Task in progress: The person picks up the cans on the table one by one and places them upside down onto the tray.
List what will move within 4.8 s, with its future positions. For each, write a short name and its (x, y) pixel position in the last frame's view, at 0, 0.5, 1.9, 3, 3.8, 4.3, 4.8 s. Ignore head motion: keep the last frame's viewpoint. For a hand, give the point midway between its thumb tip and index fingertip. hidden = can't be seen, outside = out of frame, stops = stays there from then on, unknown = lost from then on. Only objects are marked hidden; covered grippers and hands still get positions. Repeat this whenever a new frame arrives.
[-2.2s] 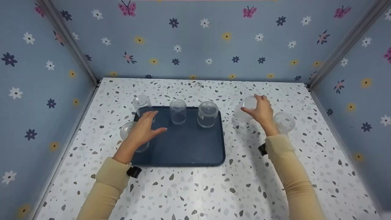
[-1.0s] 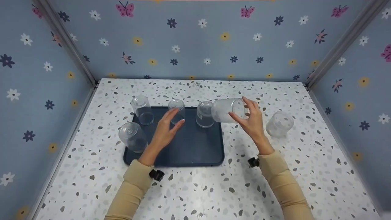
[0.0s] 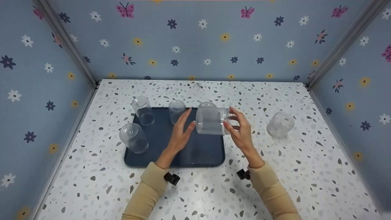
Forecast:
tall clear plastic jar: (213, 121) (209, 125) (202, 128) (185, 135) (176, 140) stops
left hand: (189, 112) (191, 114) (190, 120) (180, 124) (179, 130) stops
right hand: (223, 112) (219, 115) (222, 116) (244, 114) (265, 106) (276, 105) (275, 109)

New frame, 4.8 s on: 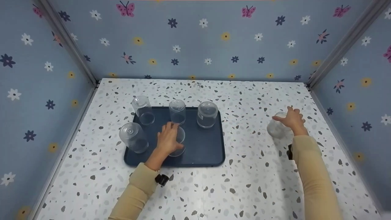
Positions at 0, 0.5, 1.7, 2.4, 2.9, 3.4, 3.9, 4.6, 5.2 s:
wide clear plastic jar: (280, 124) (280, 124) (275, 119) (266, 114) (258, 112) (250, 111) (241, 113) (227, 122) (220, 129)
left hand: (177, 132) (177, 133) (177, 133) (180, 132) (181, 127) (184, 122) (188, 116) (197, 115) (203, 118)
right hand: (276, 109) (275, 113) (272, 109) (265, 104) (259, 104) (252, 104) (244, 105) (233, 115) (228, 120)

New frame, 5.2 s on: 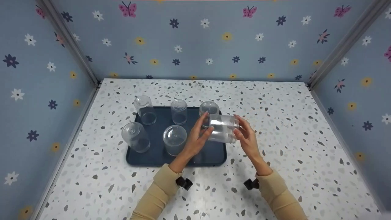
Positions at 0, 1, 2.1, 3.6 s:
wide clear plastic jar: (222, 128) (219, 131) (211, 137) (210, 141)
left hand: (205, 117) (209, 120) (213, 128) (211, 123)
right hand: (230, 119) (229, 120) (231, 123) (239, 115)

